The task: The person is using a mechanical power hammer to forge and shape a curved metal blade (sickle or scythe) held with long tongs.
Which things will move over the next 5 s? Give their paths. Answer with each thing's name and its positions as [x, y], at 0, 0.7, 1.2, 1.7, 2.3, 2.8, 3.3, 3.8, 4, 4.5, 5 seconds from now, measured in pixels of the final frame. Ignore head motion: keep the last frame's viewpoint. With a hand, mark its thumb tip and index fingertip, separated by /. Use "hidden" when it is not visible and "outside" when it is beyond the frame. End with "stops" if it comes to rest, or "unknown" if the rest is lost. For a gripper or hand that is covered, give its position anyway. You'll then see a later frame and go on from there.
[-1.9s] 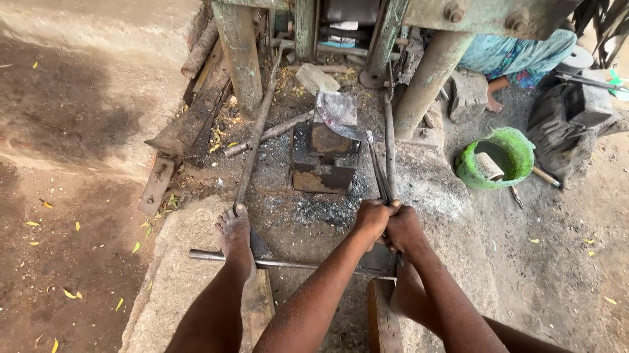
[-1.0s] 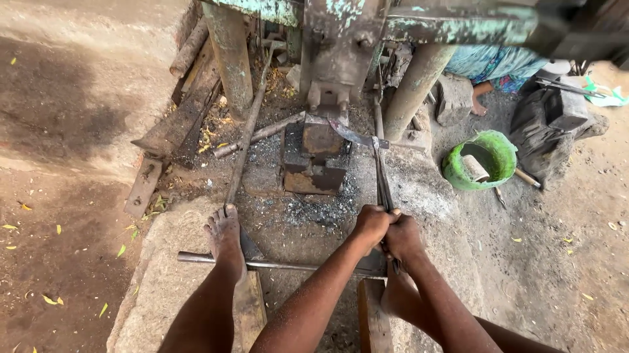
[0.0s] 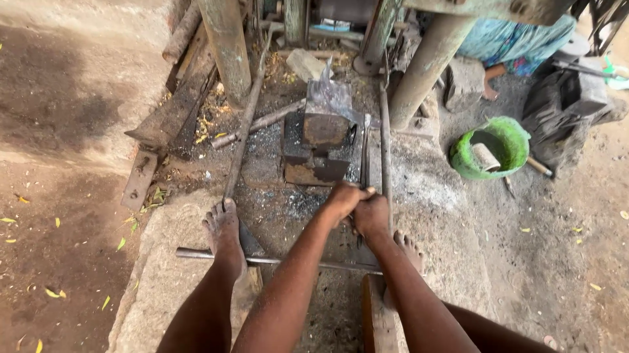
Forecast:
long metal tongs: [365, 175] [360, 165] [380, 181] [400, 189] [404, 191] [391, 183] [383, 180] [374, 178] [373, 178] [382, 178] [387, 183]
curved metal sickle blade: [335, 106] [335, 100] [354, 118] [358, 119] [356, 124] [346, 117] [338, 117] [339, 117] [331, 113] [335, 116] [335, 118]
left hand: [369, 191]/[366, 202] [365, 178]/[361, 186] [385, 198]/[386, 206] [414, 206]/[415, 211] [420, 207]/[419, 215] [408, 198]/[405, 208] [397, 197]/[396, 207] [382, 193]/[381, 202] [381, 192]/[379, 202] [393, 194]/[391, 205] [401, 196]/[401, 209]
right hand: [355, 200]/[352, 211] [349, 186]/[348, 196] [370, 208]/[368, 216] [396, 218]/[399, 229] [404, 223]/[406, 233] [387, 213]/[390, 223] [379, 210]/[382, 222] [367, 207]/[369, 216] [367, 206]/[367, 215] [376, 207]/[380, 218] [384, 214]/[387, 224]

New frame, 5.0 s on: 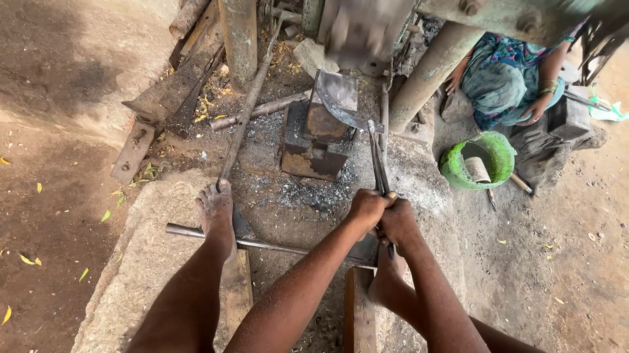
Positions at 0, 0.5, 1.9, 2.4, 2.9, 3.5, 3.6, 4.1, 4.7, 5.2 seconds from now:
long metal tongs: [381, 182] [393, 194] [365, 160] [376, 183] [392, 199] [370, 177] [367, 173] [364, 168] [368, 177] [375, 182]
curved metal sickle blade: [339, 114] [353, 120] [348, 95] [356, 113] [358, 128] [357, 108] [359, 115] [346, 102] [350, 114] [347, 111]
left hand: [394, 196]/[391, 209] [404, 209]/[399, 220] [364, 176]/[360, 184] [377, 199]/[376, 206] [401, 219]/[400, 228] [370, 197]/[368, 206] [367, 192]/[366, 201] [367, 184]/[365, 192] [372, 195]/[369, 205] [382, 199]/[378, 209]
right hand: [375, 211]/[377, 221] [383, 223]/[385, 233] [349, 184]/[348, 188] [360, 209]/[361, 213] [383, 232]/[381, 239] [355, 204]/[354, 209] [353, 200]/[352, 204] [347, 196]/[348, 201] [354, 206]/[358, 212] [361, 211]/[364, 221]

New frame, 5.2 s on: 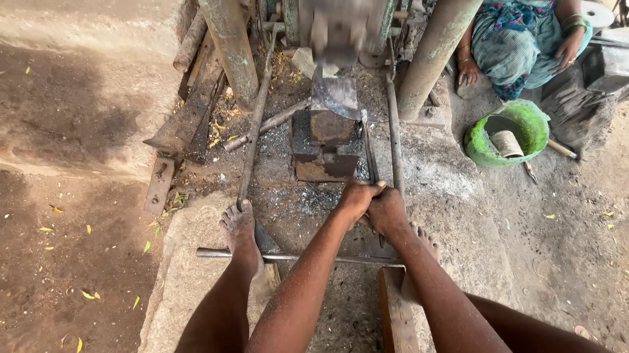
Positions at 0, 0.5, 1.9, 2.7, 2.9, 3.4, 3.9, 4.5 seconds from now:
long metal tongs: [374, 170] [380, 174] [364, 196] [336, 167] [332, 172] [341, 161] [341, 156] [331, 161]
curved metal sickle blade: [332, 104] [335, 110] [316, 119] [333, 112] [336, 111] [330, 110] [331, 97] [316, 112]
left hand: [381, 185]/[380, 196] [391, 188]/[390, 200] [369, 176]/[374, 190] [351, 169]/[342, 178] [346, 168]/[345, 181] [354, 168]/[354, 177] [354, 158]/[355, 166] [340, 161]/[347, 173]
right hand: [365, 201]/[370, 210] [375, 203]/[382, 210] [370, 217]/[367, 224] [347, 215]/[348, 223] [349, 216]/[348, 218] [354, 204]/[357, 214] [357, 191]/[358, 200] [345, 201]/[353, 212]

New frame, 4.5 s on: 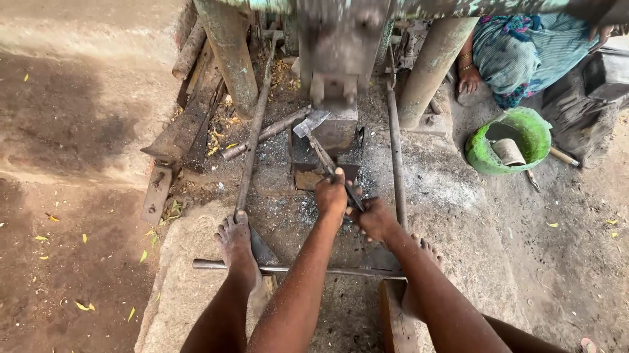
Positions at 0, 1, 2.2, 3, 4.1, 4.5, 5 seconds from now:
long metal tongs: [331, 169] [298, 191] [287, 213] [303, 192] [321, 182] [338, 174] [326, 172]
curved metal sickle blade: [316, 119] [314, 127] [321, 143] [324, 133] [329, 125] [327, 118] [323, 111]
left hand: [341, 169]/[348, 181] [306, 193]/[303, 203] [289, 216]/[291, 227] [307, 197]/[307, 209] [326, 185]/[328, 195] [350, 196]/[349, 203] [341, 188]/[343, 193]
right hand: [346, 210]/[355, 221] [306, 244]/[310, 255] [277, 268]/[273, 272] [300, 244]/[300, 257] [321, 230]/[324, 240] [343, 217]/[344, 224] [340, 213]/[344, 220]

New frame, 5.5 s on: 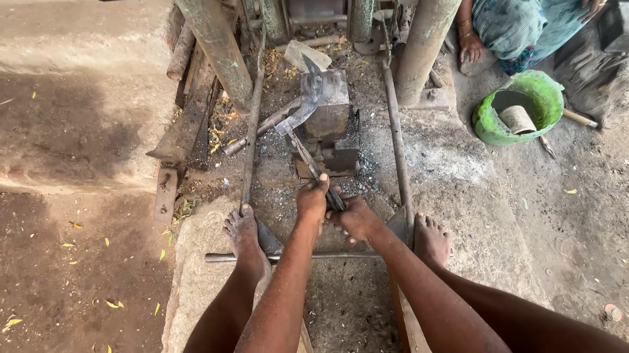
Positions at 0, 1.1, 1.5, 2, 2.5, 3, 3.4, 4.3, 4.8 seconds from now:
long metal tongs: [313, 169] [289, 212] [294, 204] [307, 186] [312, 180] [321, 164] [327, 156] [322, 173] [318, 181]
curved metal sickle blade: [309, 107] [311, 133] [316, 130] [319, 120] [323, 111] [322, 101] [322, 97] [323, 111] [325, 116]
left hand: [324, 179]/[332, 187] [291, 217]/[296, 224] [299, 216]/[303, 222] [316, 195]/[319, 202] [322, 188]/[323, 196] [330, 173]/[333, 180] [338, 162]/[343, 171] [334, 181]/[337, 188] [331, 186]/[333, 195]
right hand: [328, 218]/[333, 224] [286, 261]/[283, 254] [291, 254]/[288, 245] [310, 233]/[310, 233] [316, 227]/[316, 228] [330, 213]/[330, 219] [340, 203]/[345, 209] [333, 220]/[339, 229] [332, 227]/[334, 232]

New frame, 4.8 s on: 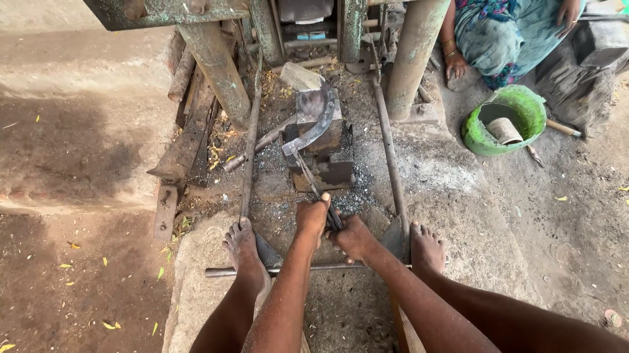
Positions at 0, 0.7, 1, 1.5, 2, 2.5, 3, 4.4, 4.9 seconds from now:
long metal tongs: [314, 189] [306, 190] [306, 190] [315, 187] [323, 160] [327, 154] [319, 170] [329, 161] [326, 169]
curved metal sickle blade: [320, 126] [311, 128] [306, 131] [315, 123] [304, 117] [309, 104] [309, 113] [318, 107] [318, 113]
left hand: [328, 194]/[329, 203] [320, 194]/[322, 203] [319, 197]/[322, 205] [331, 192]/[334, 205] [340, 166]/[338, 179] [344, 158]/[346, 173] [337, 176]/[337, 191] [344, 165]/[342, 177] [341, 176]/[338, 189]
right hand: [329, 234]/[331, 239] [324, 234]/[327, 238] [326, 234]/[329, 239] [332, 229]/[340, 240] [340, 199]/[353, 210] [348, 192]/[356, 198] [337, 213]/[349, 222] [343, 198]/[353, 209] [340, 212]/[350, 223]

